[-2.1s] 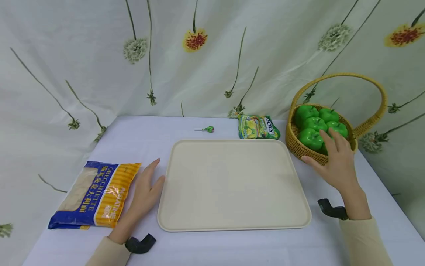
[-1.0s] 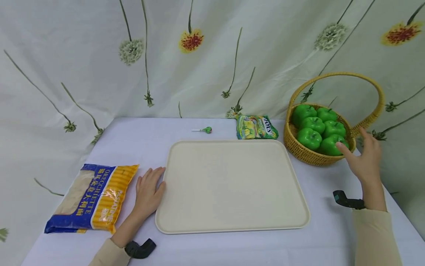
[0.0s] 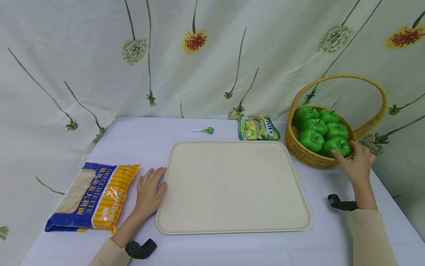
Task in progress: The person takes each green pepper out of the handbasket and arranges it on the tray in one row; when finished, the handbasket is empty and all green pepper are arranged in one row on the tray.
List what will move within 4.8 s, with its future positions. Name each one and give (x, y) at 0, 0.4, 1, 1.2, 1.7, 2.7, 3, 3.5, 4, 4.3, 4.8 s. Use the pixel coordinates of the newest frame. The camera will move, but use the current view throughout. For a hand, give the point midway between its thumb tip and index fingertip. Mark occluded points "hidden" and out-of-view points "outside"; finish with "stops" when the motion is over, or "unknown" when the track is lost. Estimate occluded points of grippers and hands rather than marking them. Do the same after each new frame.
green bell pepper: (337, 148) (336, 148) (343, 142) (344, 137) (313, 133) (181, 154) (176, 159) (174, 161) stops
right hand: (335, 144) (334, 144) (343, 137) (344, 132) (309, 127) (173, 152) (168, 156) (164, 157) (164, 158) (164, 158) (168, 154)

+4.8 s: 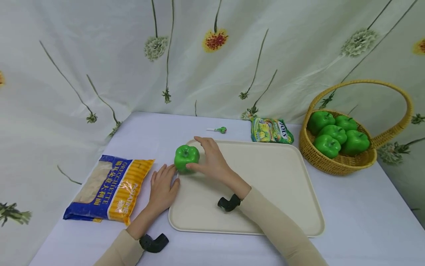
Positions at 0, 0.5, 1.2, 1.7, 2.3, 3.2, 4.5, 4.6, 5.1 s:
green bell pepper: (327, 146) (327, 146) (327, 146) (327, 146) (327, 146) (328, 145) (338, 135) (336, 135) (313, 138)
right hand: (183, 152) (238, 149) (327, 136) (332, 138) (325, 140) (321, 142) (334, 131) (331, 130) (307, 134)

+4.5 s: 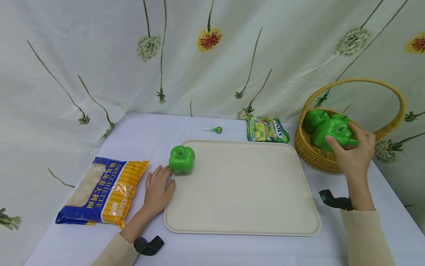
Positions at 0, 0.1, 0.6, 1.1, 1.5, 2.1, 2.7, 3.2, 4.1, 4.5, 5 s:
green bell pepper: (332, 134) (330, 135) (308, 138) (268, 140) (233, 147) (211, 156) (208, 159) stops
right hand: (329, 130) (326, 129) (302, 133) (261, 136) (224, 143) (200, 153) (197, 157) stops

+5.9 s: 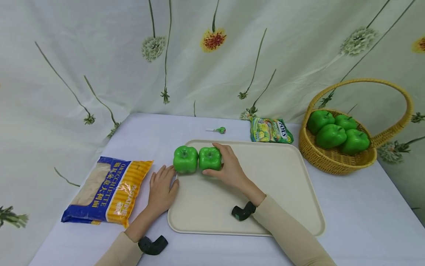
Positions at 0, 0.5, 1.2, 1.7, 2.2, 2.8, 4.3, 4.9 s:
green bell pepper: (331, 136) (331, 136) (331, 136) (331, 136) (331, 136) (331, 136) (332, 131) (330, 124)
right hand: (200, 157) (218, 151) (316, 133) (335, 125) (332, 126) (326, 130) (326, 129) (326, 125)

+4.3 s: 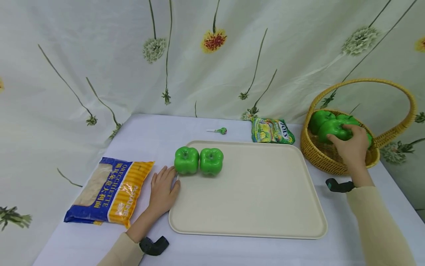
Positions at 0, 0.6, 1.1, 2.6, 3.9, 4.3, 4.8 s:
green bell pepper: (334, 132) (331, 125) (289, 140) (238, 164) stops
right hand: (328, 129) (328, 125) (285, 143) (231, 167) (229, 166) stops

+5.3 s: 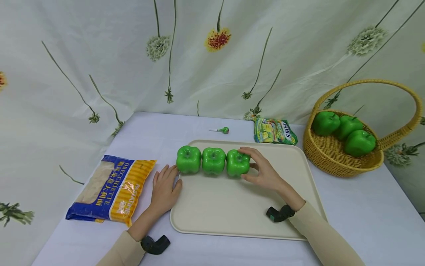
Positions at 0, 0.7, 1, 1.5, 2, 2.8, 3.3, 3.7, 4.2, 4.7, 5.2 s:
green bell pepper: (360, 143) (360, 143) (360, 143) (360, 143) (360, 143) (360, 143) (361, 143) (360, 143) (359, 142) (360, 141) (370, 133)
right hand: (231, 163) (232, 162) (241, 157) (305, 140) (370, 122) (361, 132) (358, 134) (354, 136) (352, 137) (353, 135) (363, 127)

